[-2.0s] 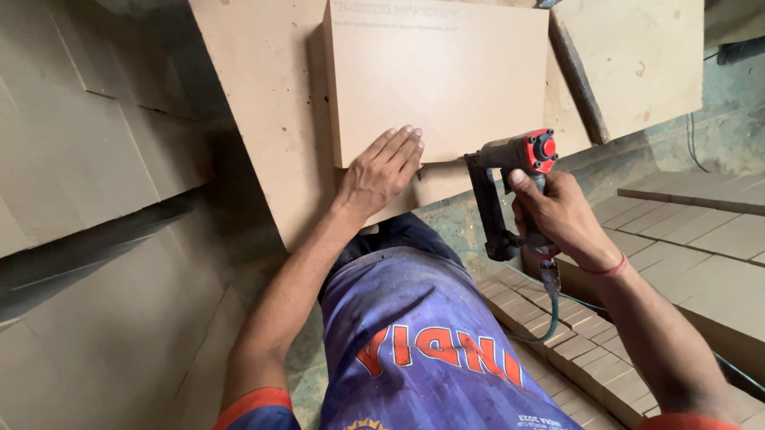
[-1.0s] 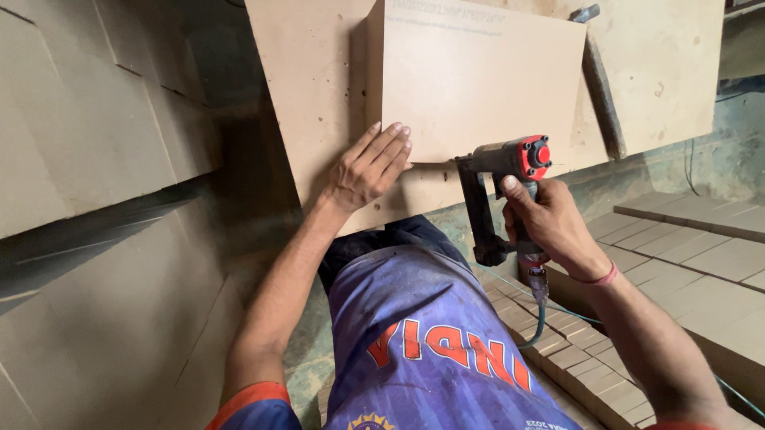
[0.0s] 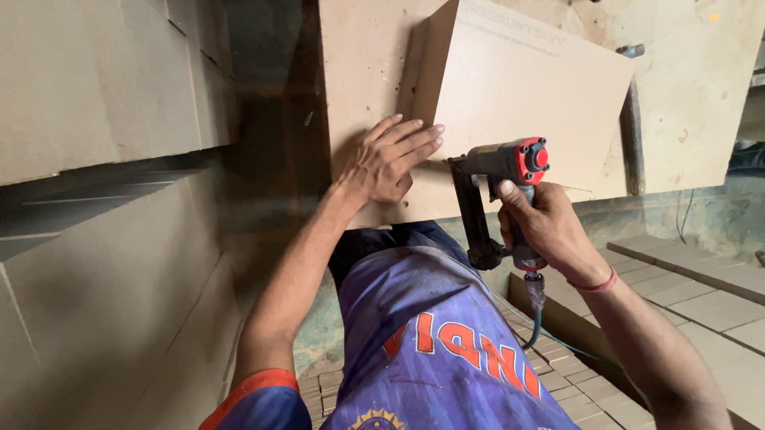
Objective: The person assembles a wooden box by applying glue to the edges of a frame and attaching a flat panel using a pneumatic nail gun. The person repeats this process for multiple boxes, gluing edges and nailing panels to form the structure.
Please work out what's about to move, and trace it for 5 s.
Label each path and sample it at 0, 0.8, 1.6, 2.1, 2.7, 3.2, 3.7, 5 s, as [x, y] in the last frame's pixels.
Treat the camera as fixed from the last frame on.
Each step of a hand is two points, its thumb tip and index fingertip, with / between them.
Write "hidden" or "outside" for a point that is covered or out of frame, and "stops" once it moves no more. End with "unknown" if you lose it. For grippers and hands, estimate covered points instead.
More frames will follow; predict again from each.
wooden box: [526, 105] [522, 101] [526, 98] [583, 39] [475, 122] [462, 123] [450, 121] [462, 111]
red and grey pneumatic nail gun: [504, 195] [664, 196] [675, 87] [652, 102] stops
wooden glue stick: hidden hidden hidden hidden outside outside outside [594, 45]
left hand: [400, 168]/[437, 141] [435, 169]/[414, 149] [412, 96]/[383, 65] [369, 83]/[371, 53] [358, 145]/[364, 119] [335, 141]/[334, 118] [325, 138]/[319, 120] [365, 133]/[341, 110]
right hand: [502, 183]/[508, 220] [648, 189]/[649, 207] [626, 101]/[673, 78] [743, 128]/[704, 95] [594, 127]/[592, 109] outside outside [594, 64]/[587, 44]

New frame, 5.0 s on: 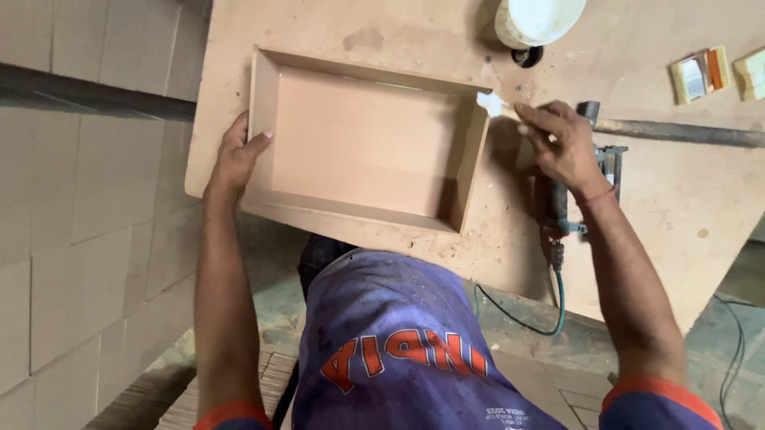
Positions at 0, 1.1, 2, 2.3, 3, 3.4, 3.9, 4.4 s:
wooden box: [365, 141] [373, 142] [389, 158] [389, 158] [389, 158] [403, 144] [294, 106] [280, 118]
wooden glue stick: [514, 113] [499, 242] [395, 264] [380, 255] [476, 267] [591, 200] [616, 2] [563, 29]
left hand: [272, 135]/[268, 111] [276, 130]/[276, 107] [270, 141]/[287, 131] [274, 151]/[283, 138] [266, 174]/[263, 123] [291, 191]/[294, 166] [390, 188]/[394, 169] [265, 201]/[266, 170]
right hand: [527, 134]/[518, 112] [519, 255]/[501, 236] [399, 283]/[401, 271] [366, 271]/[374, 253] [470, 287]/[480, 267] [587, 215]/[593, 206] outside/[594, 2] [570, 39]/[564, 33]

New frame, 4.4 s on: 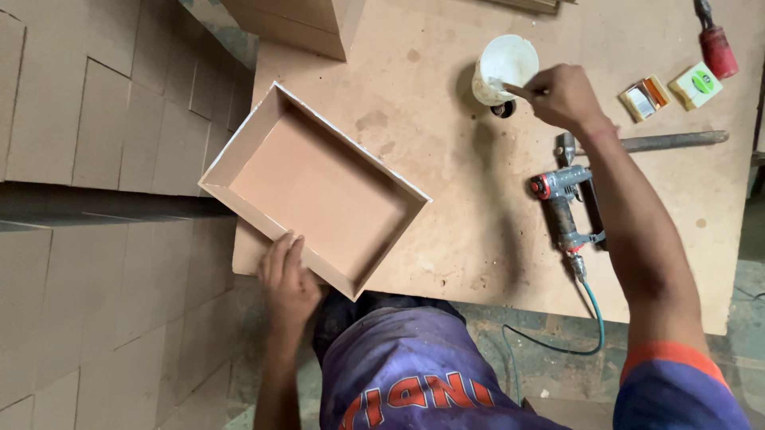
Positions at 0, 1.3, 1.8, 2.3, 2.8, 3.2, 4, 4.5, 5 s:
wooden box: [314, 191] [335, 176] [355, 175] [383, 217] [383, 229] [381, 226] [382, 225] [385, 234] [381, 227]
wooden glue stick: [521, 92] [448, 251] [460, 287] [477, 281] [454, 284] [343, 340] [430, 321] [431, 302] [340, 331]
left hand: [303, 265]/[303, 237] [296, 251]/[298, 225] [327, 238]/[322, 225] [388, 291]/[379, 269] [307, 306]/[310, 270] [309, 294]/[309, 271] [307, 292]/[309, 267] stops
right hand: [529, 98]/[523, 94] [451, 278]/[438, 258] [462, 302]/[457, 284] [466, 298]/[476, 280] [450, 302]/[453, 284] [361, 372]/[355, 337] [445, 336]/[437, 313] [429, 333]/[417, 303] [359, 347]/[351, 321]

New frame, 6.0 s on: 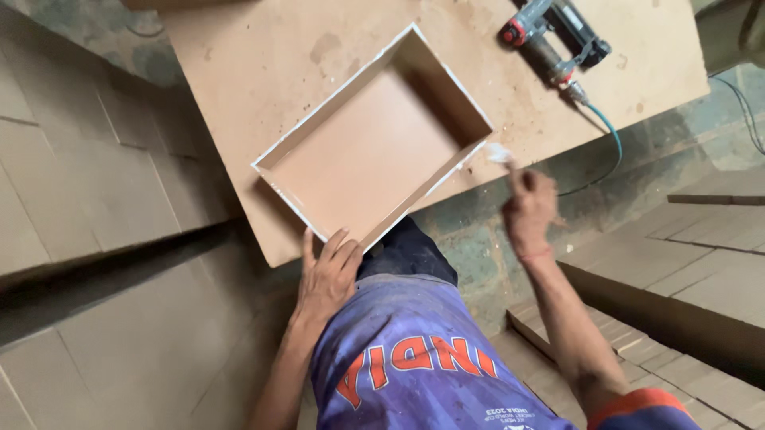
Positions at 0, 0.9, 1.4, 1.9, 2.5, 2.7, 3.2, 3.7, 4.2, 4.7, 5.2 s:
wooden box: [374, 141] [352, 123] [361, 157] [361, 157] [361, 157] [361, 157] [361, 157] [361, 157] [361, 157] [361, 157] [359, 147]
wooden glue stick: [509, 167] [518, 92] outside outside stops
flat wooden panel: hidden hidden outside outside outside outside outside [351, 116] [349, 129] [354, 136] [358, 143]
left hand: [351, 262]/[356, 247] [411, 206]/[409, 194] [233, 274]/[186, 287] [272, 239]/[264, 231] [252, 258]/[229, 252] [255, 225]/[216, 219] [152, 245]/[106, 251] [276, 188]/[256, 163] [282, 170]/[237, 147] [289, 175]/[240, 156] [314, 235]/[286, 217]
right hand: [518, 192]/[505, 163] [522, 106]/[521, 86] outside outside outside outside outside [478, 6]/outside [452, 131]/[454, 95] [449, 140]/[452, 106] [472, 166]/[474, 150]

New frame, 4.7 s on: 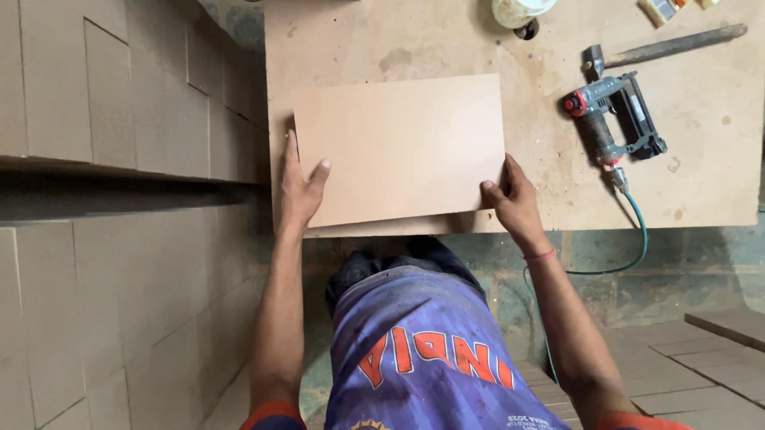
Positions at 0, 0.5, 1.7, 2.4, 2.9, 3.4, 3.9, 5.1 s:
wooden box: [400, 155] [400, 161] [371, 172] [386, 170] [393, 168] [392, 168] [395, 175] [394, 178]
red and grey pneumatic nail gun: [614, 117] [614, 117] [614, 117] [614, 117] [614, 117] [583, 121] [548, 144] [513, 162]
flat wooden panel: [400, 149] [400, 156] [376, 170] [389, 170] [394, 168] [394, 167] [396, 175] [396, 175]
left hand: [327, 163]/[288, 131] [330, 228]/[310, 201] [438, 248]/[413, 246] [433, 244]/[413, 242] [434, 241]/[415, 238] [434, 240]/[414, 236] stops
right hand: [487, 183]/[500, 152] [500, 215]/[507, 201] [488, 154]/[485, 146] [489, 140]/[482, 138] [507, 132]/[486, 132] [561, 149]/[591, 103] [559, 130]/[571, 136] [514, 155]/[549, 157]

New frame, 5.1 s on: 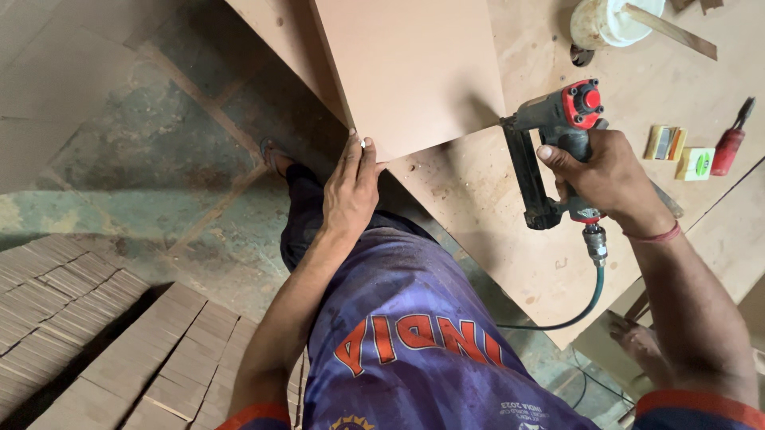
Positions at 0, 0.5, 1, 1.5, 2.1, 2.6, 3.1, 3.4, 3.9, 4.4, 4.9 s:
wooden box: [404, 69] [405, 67] [405, 69] [409, 70] [412, 74] [431, 67] [429, 69] [425, 65] [391, 44] [441, 81] [444, 80]
red and grey pneumatic nail gun: [556, 149] [547, 151] [514, 154] [490, 167] [474, 170] [437, 178] [434, 177] [464, 184] [445, 203] [527, 224] [512, 233]
flat wooden panel: [412, 67] [412, 64] [412, 66] [418, 69] [420, 71] [438, 64] [437, 65] [432, 63] [398, 41] [442, 80] [447, 79]
left hand: [383, 164]/[368, 139] [382, 163]/[367, 138] [383, 161]/[366, 138] [382, 164]/[372, 140] [384, 163]/[375, 142] [367, 181]/[387, 143] [367, 182]/[386, 143] [381, 169]/[381, 141] outside [329, 111]/[336, 61] [337, 107]/[349, 65]
right hand: [541, 149]/[561, 178] [535, 154]/[556, 181] [506, 162]/[531, 185] [487, 177]/[509, 192] [471, 184]/[494, 199] [440, 194]/[464, 206] [439, 194]/[466, 206] [463, 197]/[480, 209] [434, 211]/[443, 226] [502, 223]/[500, 241] [500, 232]/[489, 250]

